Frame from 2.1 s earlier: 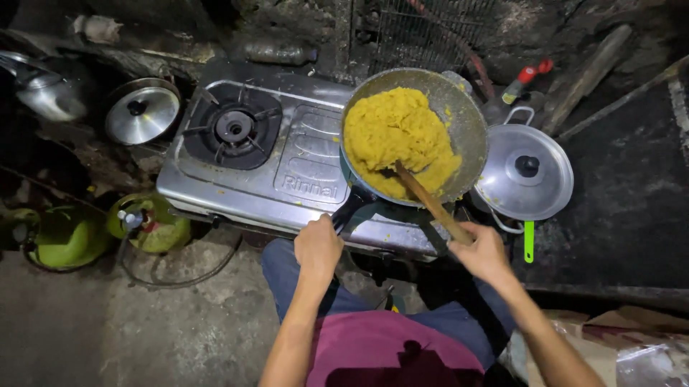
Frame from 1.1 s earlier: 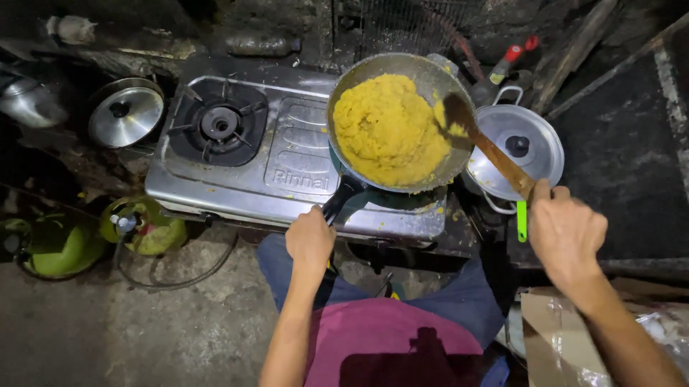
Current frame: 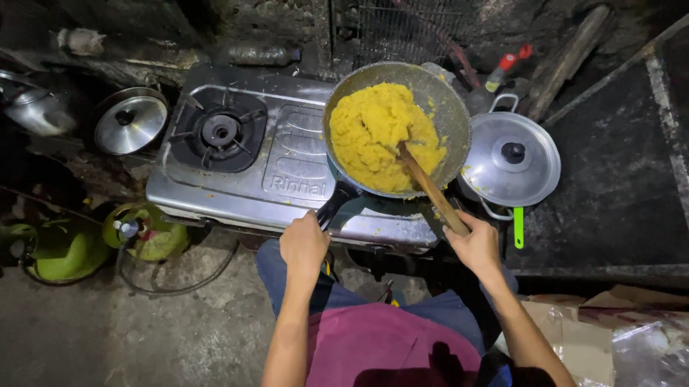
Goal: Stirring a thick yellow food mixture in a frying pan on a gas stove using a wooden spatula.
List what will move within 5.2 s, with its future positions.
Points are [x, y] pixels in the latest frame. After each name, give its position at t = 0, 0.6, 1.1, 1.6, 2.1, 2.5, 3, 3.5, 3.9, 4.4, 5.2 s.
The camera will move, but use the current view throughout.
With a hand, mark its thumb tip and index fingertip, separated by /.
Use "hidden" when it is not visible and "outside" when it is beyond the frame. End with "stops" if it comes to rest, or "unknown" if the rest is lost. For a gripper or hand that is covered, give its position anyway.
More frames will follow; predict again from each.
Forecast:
wooden spatula: [432, 189] [470, 157] [479, 123] [452, 128] [464, 145] [474, 172] [397, 187] [417, 179] [457, 170] [479, 126] [433, 189]
right hand: [445, 230]/[456, 212] [520, 180]/[523, 175] [558, 147]/[556, 146] [501, 142]/[499, 143] [543, 167]/[547, 171] [539, 193]/[549, 203] [427, 228]/[431, 234] [436, 228]/[419, 229] [497, 202]/[519, 198] [525, 159]/[569, 146] [462, 218]/[464, 201]

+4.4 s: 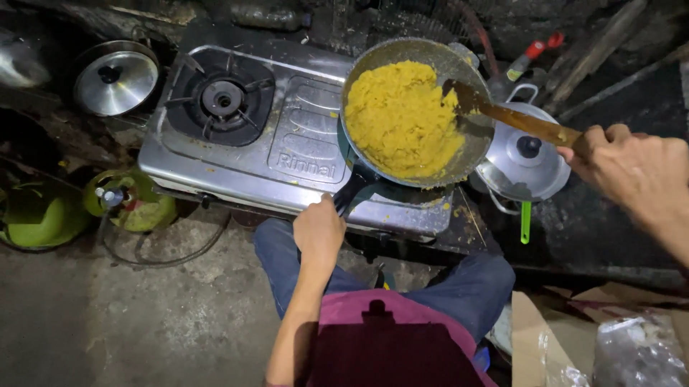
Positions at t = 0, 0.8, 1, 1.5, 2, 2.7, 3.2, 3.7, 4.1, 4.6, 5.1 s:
wooden spatula: [512, 117] [450, 178] [443, 177] [427, 150] [425, 179] [447, 184] [434, 155] [442, 146] [469, 190] [437, 184] [448, 208]
teal frying pan with yellow food: [418, 113] [420, 111] [425, 112] [425, 113] [422, 122] stops
left hand: [334, 217]/[328, 211] [336, 218]/[324, 205] [337, 217]/[327, 208] [335, 215]/[323, 209] [331, 215]/[320, 211] [338, 213]/[323, 198] [339, 211]/[323, 197] [322, 212]/[322, 199] [338, 211]/[321, 198] [334, 214]/[320, 196] [338, 214]/[322, 202]
right hand: [559, 156]/[606, 147] [478, 210]/[480, 193] [462, 208]/[467, 194] [447, 196]/[435, 206] [450, 211]/[422, 215] [465, 236]/[481, 212] [448, 195]/[470, 177] [458, 182]/[485, 160] [490, 244]/[529, 226] [448, 222]/[467, 191] [471, 243]/[494, 213]

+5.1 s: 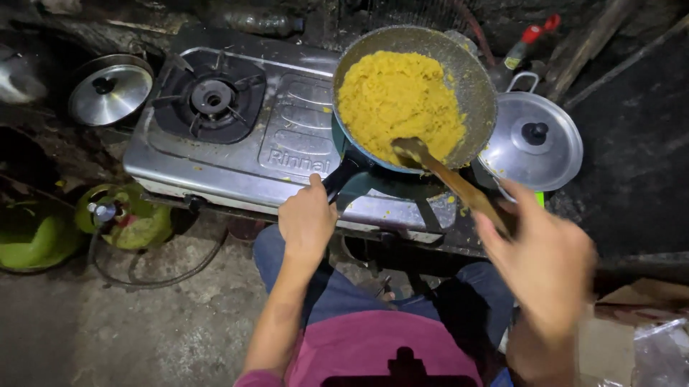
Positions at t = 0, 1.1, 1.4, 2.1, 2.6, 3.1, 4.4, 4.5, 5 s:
wooden spatula: [452, 181] [473, 180] [442, 159] [432, 147] [451, 173] [464, 152] [456, 125] [460, 136] [434, 143]
left hand: [333, 204]/[315, 191] [342, 202]/[317, 192] [353, 200]/[317, 197] [348, 195]/[320, 196] stops
right hand: [481, 217]/[506, 181] [487, 213]/[534, 153] [453, 176]/[482, 139] [447, 164]/[468, 145] [470, 194]/[507, 163] [492, 172]/[530, 121] [469, 146]/[496, 106] [476, 158]/[504, 107] [441, 154]/[464, 122]

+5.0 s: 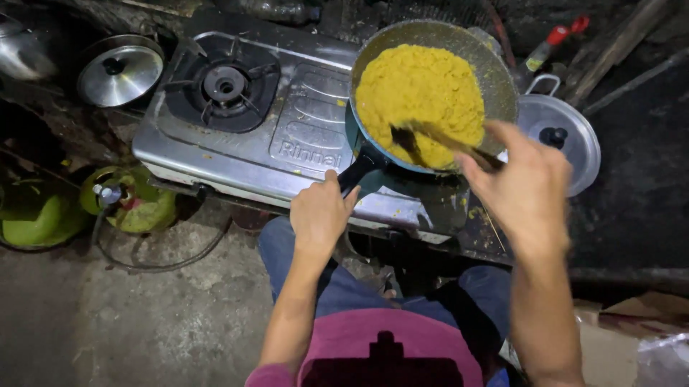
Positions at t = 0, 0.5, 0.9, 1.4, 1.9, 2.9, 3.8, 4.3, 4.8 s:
wooden spatula: [454, 145] [451, 157] [426, 116] [488, 160] [471, 128] [509, 166] [464, 154] [476, 148] [427, 120]
right hand: [461, 157]/[487, 126] [476, 182]/[517, 122] [438, 139]/[452, 117] [527, 186]/[545, 146] [495, 146]/[510, 112] [549, 195]/[559, 157] [484, 171]/[483, 150] [501, 167]/[511, 112] [442, 146]/[456, 113]

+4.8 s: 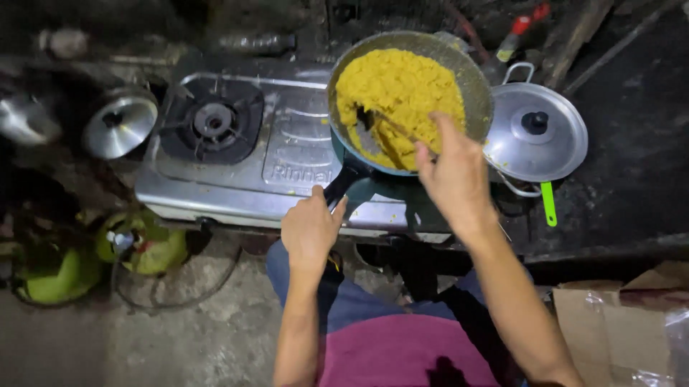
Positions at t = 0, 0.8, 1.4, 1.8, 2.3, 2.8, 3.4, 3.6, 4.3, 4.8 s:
wooden spatula: [398, 128] [516, 169] [469, 126] [525, 127] [502, 122] [503, 107] [477, 108] [480, 120] [472, 154] [483, 148]
right hand: [418, 150]/[425, 118] [550, 175]/[547, 129] [484, 152]/[485, 125] [575, 136]/[565, 97] [540, 154]/[548, 126] [568, 133]/[583, 134] [514, 151]/[522, 112] [508, 162]/[517, 121] [543, 230]/[509, 180] [509, 207]/[514, 173]

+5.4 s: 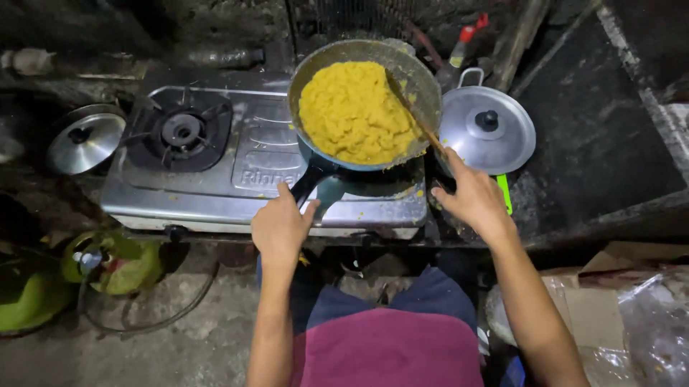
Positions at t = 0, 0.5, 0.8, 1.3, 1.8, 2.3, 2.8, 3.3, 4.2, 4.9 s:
wooden spatula: [420, 123] [423, 131] [421, 134] [420, 133] [430, 124] [407, 134] [390, 164] [404, 164] [390, 160] [397, 162]
left hand: [317, 205]/[283, 191] [317, 204]/[288, 193] [317, 205]/[289, 196] [313, 205]/[289, 192] [315, 195]/[287, 191] [315, 195]/[286, 186] [315, 197]/[285, 188] [317, 196]/[286, 189] [314, 197]/[289, 200] [310, 203]/[293, 169]
right hand: [436, 192]/[448, 152] [435, 189]/[455, 146] [426, 190]/[446, 149] [424, 179]/[446, 146] [459, 150]/[476, 129] [432, 147]/[447, 119] [419, 179]/[440, 144] [440, 184]/[465, 143] [416, 187]/[432, 155] [428, 190]/[445, 163]

